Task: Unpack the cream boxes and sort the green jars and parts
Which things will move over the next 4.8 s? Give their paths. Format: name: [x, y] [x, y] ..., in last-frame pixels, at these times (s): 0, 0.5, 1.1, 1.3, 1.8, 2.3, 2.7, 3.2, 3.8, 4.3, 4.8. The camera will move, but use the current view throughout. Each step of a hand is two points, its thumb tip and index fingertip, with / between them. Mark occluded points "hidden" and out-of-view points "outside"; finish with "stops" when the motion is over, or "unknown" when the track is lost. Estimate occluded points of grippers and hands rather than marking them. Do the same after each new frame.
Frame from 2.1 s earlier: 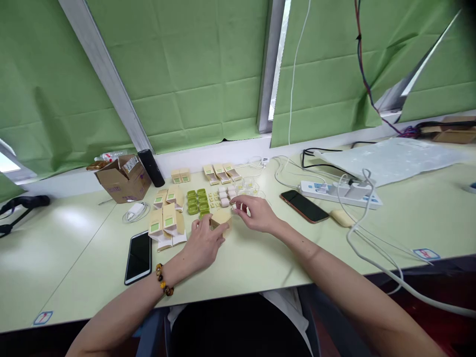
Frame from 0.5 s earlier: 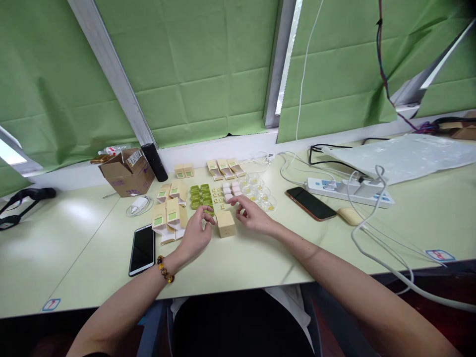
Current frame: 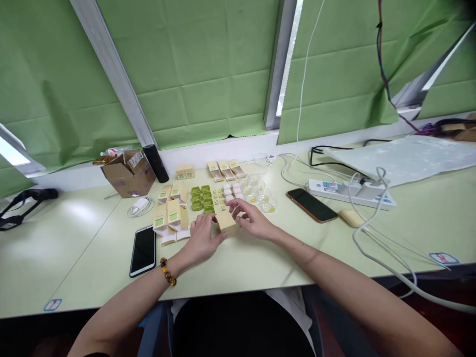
left hand: [226, 234]/[219, 220] [221, 232]/[223, 217] [218, 233]/[225, 222] [218, 234]/[225, 224] [220, 232]/[225, 228] [220, 233]/[223, 227] [220, 233]/[223, 226] [221, 228]/[219, 213] [218, 226]/[221, 205] [215, 226]/[224, 208] [215, 225]/[230, 211]
right hand: [237, 220]/[227, 207] [230, 225]/[224, 207] [233, 229]/[222, 207] [232, 231]/[221, 208] [231, 232]/[220, 209] [232, 227]/[223, 206] [231, 228]/[222, 207] [236, 207]/[236, 192] [237, 216]/[227, 210] [230, 217]/[229, 218] [229, 216]/[231, 218]

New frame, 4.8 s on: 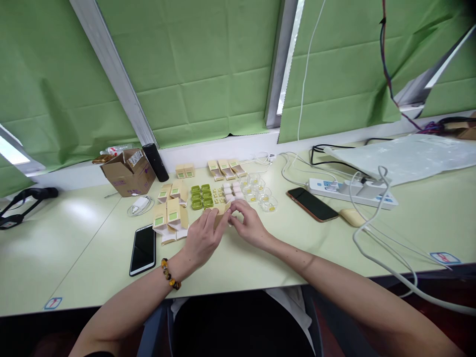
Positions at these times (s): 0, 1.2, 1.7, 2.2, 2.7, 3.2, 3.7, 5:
cream cardboard box with green label: [221, 219] [205, 200] [220, 192] stops
left hand: [215, 224]/[230, 210] [196, 199]/[198, 189] [209, 193]/[213, 184] [221, 211]/[215, 193] [213, 204]/[213, 195] [218, 209]/[215, 196] [220, 214]/[213, 198] [216, 211]/[212, 197]
right hand: [229, 215]/[231, 217] [232, 220]/[230, 218] [227, 193]/[219, 200] [228, 195]/[225, 197] [229, 199]/[224, 197] [227, 201]/[222, 196] [226, 204]/[223, 198] [228, 199]/[225, 196]

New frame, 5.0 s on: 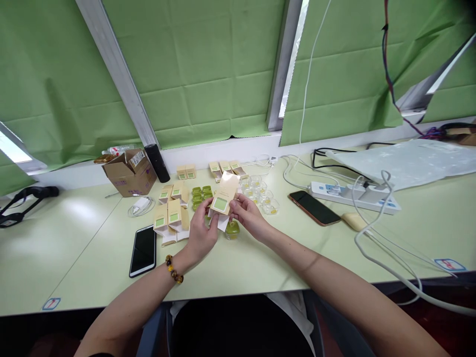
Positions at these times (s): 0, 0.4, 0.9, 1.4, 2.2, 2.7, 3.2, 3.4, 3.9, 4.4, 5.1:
cream cardboard box with green label: [225, 194] [225, 197] [225, 198] [228, 203] [220, 205] [193, 145] [200, 170] [204, 171] stops
left hand: [217, 213]/[214, 199] [229, 222]/[215, 199] [223, 216]/[218, 203] [224, 215]/[223, 205] [201, 207]/[203, 206] [190, 156]/[191, 159] [204, 164]/[199, 167] [209, 169]/[204, 173] [206, 173]/[204, 169] [224, 217]/[225, 223] [224, 227]/[226, 227]
right hand: [230, 201]/[227, 198] [232, 201]/[226, 197] [228, 205]/[228, 197] [228, 206]/[230, 200] [235, 198]/[234, 199] [234, 198]/[232, 202] [232, 200]/[230, 204] [232, 201]/[229, 205] [233, 200]/[232, 203] [244, 224]/[234, 219] [228, 241]/[226, 226]

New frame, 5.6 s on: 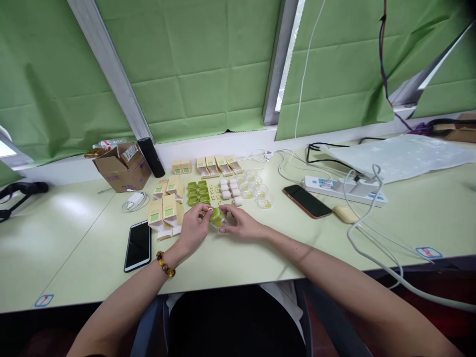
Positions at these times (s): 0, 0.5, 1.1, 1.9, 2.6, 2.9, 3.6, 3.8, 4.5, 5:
green jar lid: [216, 215] [213, 213] [198, 203] [206, 209] stops
clear plastic jar: [219, 223] [218, 218] [227, 202] [233, 195] [241, 195] [229, 217] [251, 193] [252, 196] [250, 201] [252, 204]
white inner cup: hidden hidden [203, 203] [212, 210] stops
left hand: [212, 210]/[211, 215] [210, 206]/[208, 211] [192, 194]/[191, 201] [203, 200]/[200, 207] stops
right hand: [219, 230]/[218, 213] [218, 220]/[219, 203] [231, 200]/[230, 191] [239, 195]/[239, 196] [238, 203]/[229, 201] [240, 211]/[226, 209] [257, 192]/[256, 199] [259, 199]/[260, 206] [258, 204]/[257, 206] [255, 199]/[251, 197]

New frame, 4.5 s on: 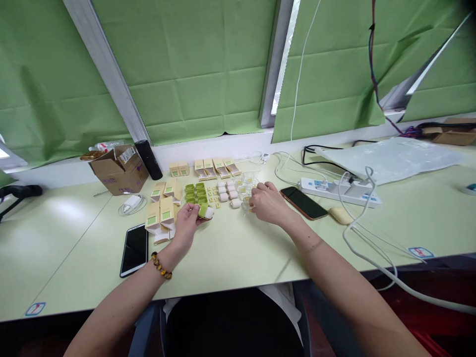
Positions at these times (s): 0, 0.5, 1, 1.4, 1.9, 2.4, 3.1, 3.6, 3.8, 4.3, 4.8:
white inner cup: [210, 212] [209, 213] [203, 207] [208, 208] [212, 207] [212, 208] [212, 209] [212, 210] [211, 211] [214, 206] [219, 200]
left hand: [200, 203]/[197, 209] [201, 204]/[199, 209] [197, 203]/[196, 205] [199, 203]/[197, 207] [210, 210]/[204, 199] [209, 211]/[209, 202] [208, 212]/[208, 203] [208, 214]/[209, 203] [205, 215]/[210, 204] [209, 214]/[209, 200] [208, 214]/[205, 199]
right hand: [255, 206]/[255, 208] [252, 201]/[249, 199] [209, 208]/[211, 201] [204, 213]/[210, 206] [214, 212]/[210, 204] [213, 213]/[208, 203] [212, 214]/[208, 204] [212, 215]/[208, 206] [211, 215]/[206, 206] [215, 212]/[209, 200] [220, 204]/[218, 195]

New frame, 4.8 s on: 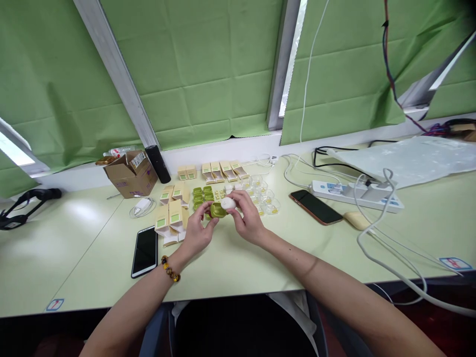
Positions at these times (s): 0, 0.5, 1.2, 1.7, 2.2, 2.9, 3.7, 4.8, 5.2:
green jar lid: [217, 210] [209, 204] [208, 202] [208, 203] [208, 203] [219, 211] stops
white inner cup: [228, 203] [237, 191] [233, 203] [233, 208] [233, 209] hidden hidden hidden hidden
left hand: [216, 217]/[213, 202] [211, 210]/[204, 198] [210, 210]/[201, 198] [210, 210]/[202, 198] [210, 210]/[202, 198] [218, 220]/[215, 202] [215, 215]/[216, 209] [215, 215]/[215, 216] [216, 217]/[213, 205]
right hand: [228, 208]/[226, 199] [243, 188]/[235, 187] [232, 207]/[231, 201] [233, 210]/[231, 205] [235, 205]/[232, 201] [222, 220]/[218, 199] [227, 215]/[219, 205] [222, 218]/[216, 210] [219, 219]/[218, 200]

